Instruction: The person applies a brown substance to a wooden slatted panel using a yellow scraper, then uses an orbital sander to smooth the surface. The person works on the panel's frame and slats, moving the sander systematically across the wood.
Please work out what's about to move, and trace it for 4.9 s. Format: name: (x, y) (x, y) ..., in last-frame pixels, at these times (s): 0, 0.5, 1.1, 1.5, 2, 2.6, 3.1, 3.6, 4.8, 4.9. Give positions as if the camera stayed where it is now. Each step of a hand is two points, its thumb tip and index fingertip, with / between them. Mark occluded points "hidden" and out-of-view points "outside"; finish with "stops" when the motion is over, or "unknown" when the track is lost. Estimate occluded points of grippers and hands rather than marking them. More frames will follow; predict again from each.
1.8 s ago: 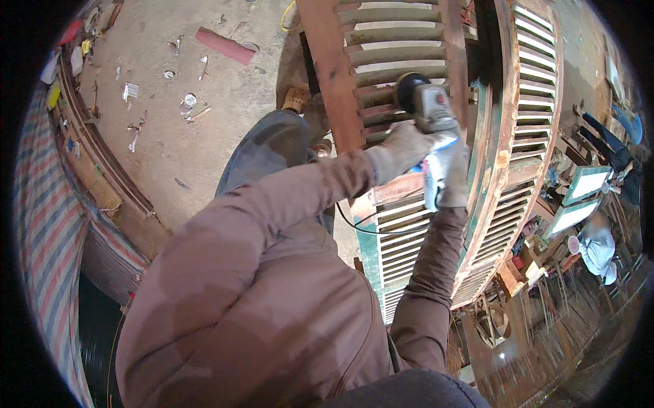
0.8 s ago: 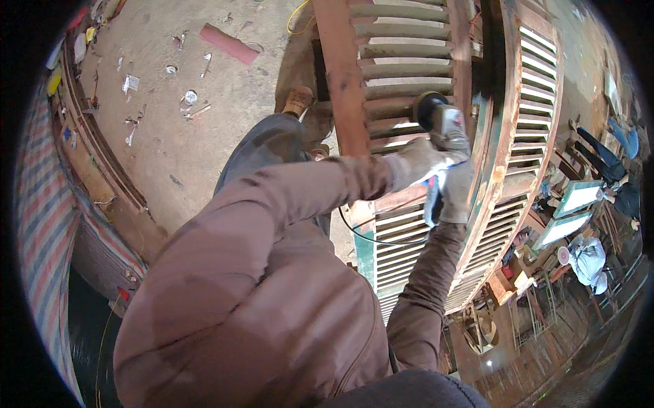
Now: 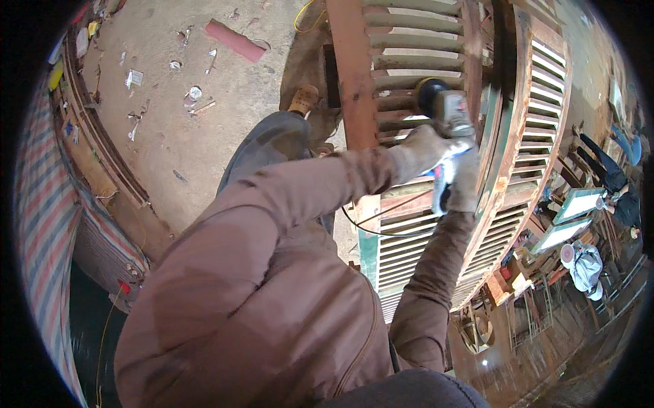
grey and blue angle grinder with sanding disc: (454, 126) (462, 136) (420, 109) (465, 112) (455, 116) (404, 100) (476, 98) (463, 99) (396, 61) (398, 52)
left hand: (468, 147)/(455, 148) (472, 149)/(466, 149) (433, 131)/(425, 125) (479, 133)/(471, 131) (467, 138)/(453, 136) (419, 124)/(409, 115) (490, 112)/(479, 116) (473, 120)/(460, 123) (417, 78)/(413, 71) (417, 72)/(414, 68)
right hand: (436, 160)/(458, 145) (449, 154)/(455, 143) (408, 127)/(429, 113) (446, 141)/(465, 131) (439, 143)/(450, 130) (390, 119)/(416, 102) (459, 130)/(476, 119) (444, 135)/(462, 122) (386, 76)/(413, 65) (386, 70)/(412, 59)

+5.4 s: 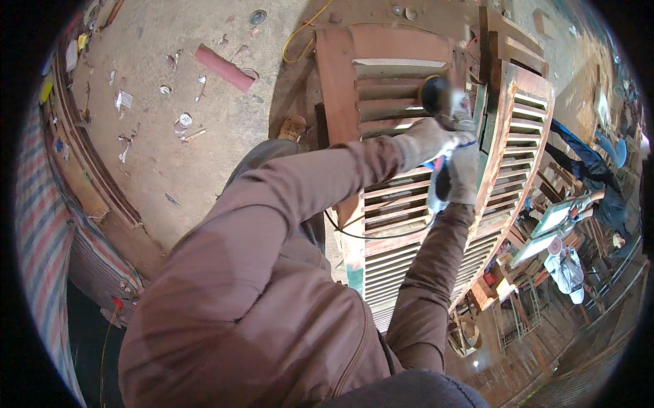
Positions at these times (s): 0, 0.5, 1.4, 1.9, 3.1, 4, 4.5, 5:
grey and blue angle grinder with sanding disc: (456, 120) (446, 113) (385, 113) (440, 113) (459, 111) (473, 114) (390, 115) (415, 112)
left hand: (466, 134)/(456, 134) (457, 134)/(442, 139) (402, 135)/(395, 128) (453, 138)/(441, 135) (473, 136)/(458, 137) (472, 142)/(463, 134) (405, 142)/(395, 130) (428, 140)/(421, 132)
right hand: (452, 144)/(456, 136) (426, 135)/(439, 125) (369, 136)/(393, 112) (422, 134)/(438, 115) (448, 126)/(453, 115) (465, 129)/(467, 123) (376, 138)/(403, 112) (400, 133)/(426, 111)

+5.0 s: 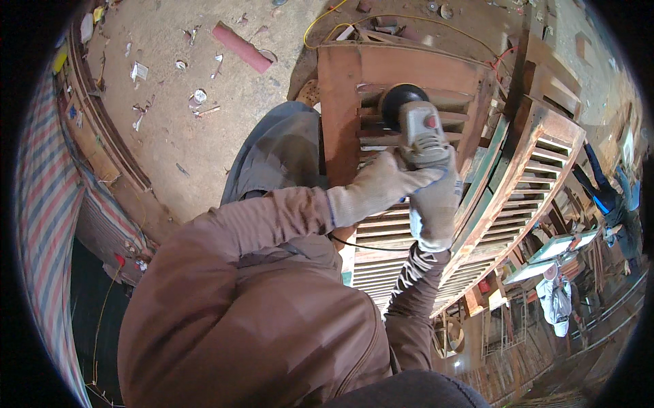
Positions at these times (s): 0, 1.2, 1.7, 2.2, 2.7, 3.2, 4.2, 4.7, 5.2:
grey and blue angle grinder with sanding disc: (425, 144) (438, 130) (498, 117) (379, 85) (355, 95) (333, 221) (330, 274) (337, 298) (340, 313)
left hand: (432, 178)/(427, 165) (440, 166)/(430, 151) (502, 141)/(478, 148) (401, 111)/(402, 105) (360, 126)/(369, 118) (330, 240)/(332, 232) (330, 287)/(330, 280) (336, 314)/(330, 303) (339, 325)/(332, 313)
right hand: (404, 166)/(436, 144) (420, 156)/(442, 144) (472, 129)/(477, 126) (376, 106)/(409, 99) (348, 115)/(377, 115) (323, 228)/(348, 222) (323, 275)/(333, 272) (332, 293)/(336, 289) (335, 309)/(337, 305)

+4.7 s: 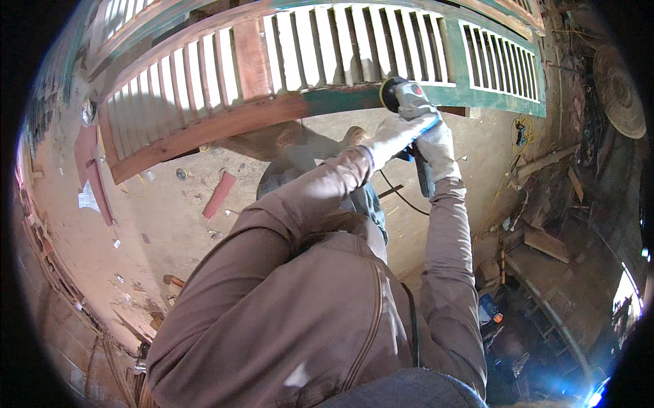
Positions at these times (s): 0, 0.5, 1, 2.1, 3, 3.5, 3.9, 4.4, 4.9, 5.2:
grey and blue angle grinder with sanding disc: (415, 112) (487, 112) (397, 101) (467, 108) (351, 110) (388, 104) (388, 104) (298, 114) (435, 103) (476, 106)
left hand: (431, 118)/(426, 126) (504, 120)/(487, 126) (410, 107)/(411, 109) (485, 117)/(474, 121) (361, 119)/(370, 111) (402, 113)/(404, 113) (403, 112)/(401, 121) (311, 118)/(323, 112) (449, 113)/(443, 118) (494, 114)/(477, 120)
right hand: (404, 120)/(416, 112) (479, 118)/(480, 114) (388, 111)/(396, 98) (461, 115)/(463, 111) (342, 121)/(354, 109) (380, 112)/(383, 102) (380, 112)/(379, 101) (298, 125)/(312, 109) (425, 114)/(431, 107) (468, 112)/(471, 108)

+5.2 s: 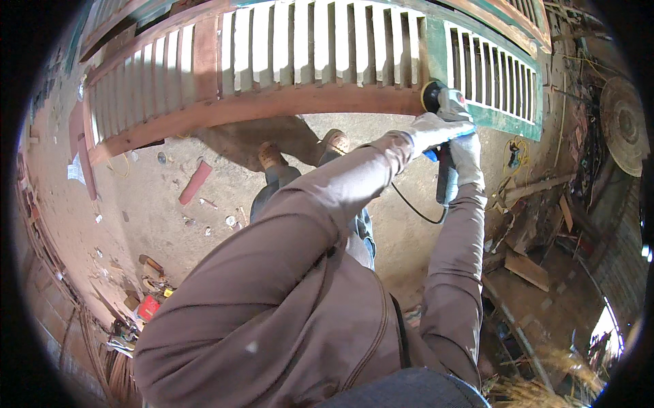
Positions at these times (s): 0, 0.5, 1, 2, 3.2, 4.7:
grey and blue angle grinder with sanding disc: (454, 117) (433, 122) (497, 133) (531, 147) (470, 115) (486, 117)
left hand: (471, 127)/(454, 133) (452, 132)/(443, 138) (511, 146)/(496, 150) (546, 158)/(536, 161) (483, 121)/(478, 123) (497, 129)/(495, 128)
right hand: (444, 123)/(450, 119) (425, 133)/(433, 128) (487, 138)/(487, 135) (525, 155)/(524, 152) (466, 121)/(466, 116) (478, 127)/(482, 119)

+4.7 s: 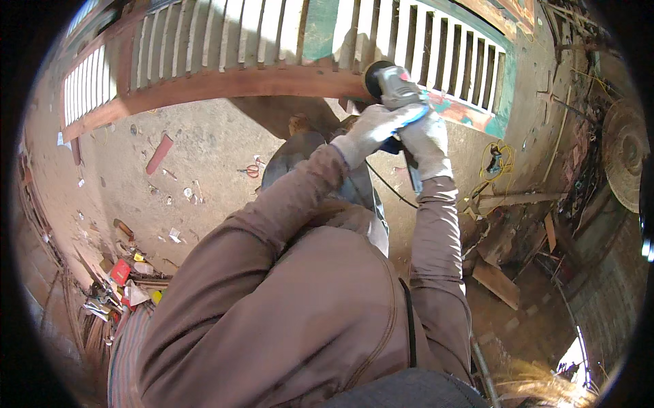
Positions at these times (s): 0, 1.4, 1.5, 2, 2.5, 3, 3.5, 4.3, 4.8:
grey and blue angle grinder with sanding disc: (402, 97) (486, 132) (500, 137) (500, 148) (508, 138) (502, 148) (501, 147) (377, 101) (433, 122)
left hand: (411, 113)/(416, 112) (500, 146)/(488, 148) (515, 152)/(502, 153) (515, 163)/(501, 164) (528, 152)/(509, 154) (516, 159)/(503, 159) (514, 161)/(502, 162) (379, 113)/(388, 114) (448, 139)/(441, 142)
right hand: (386, 109)/(403, 102) (473, 140)/(478, 137) (487, 144)/(490, 142) (494, 154)/(494, 150) (501, 141)/(502, 140) (492, 151)/(492, 146) (491, 152)/(490, 149) (369, 113)/(386, 108) (425, 133)/(428, 126)

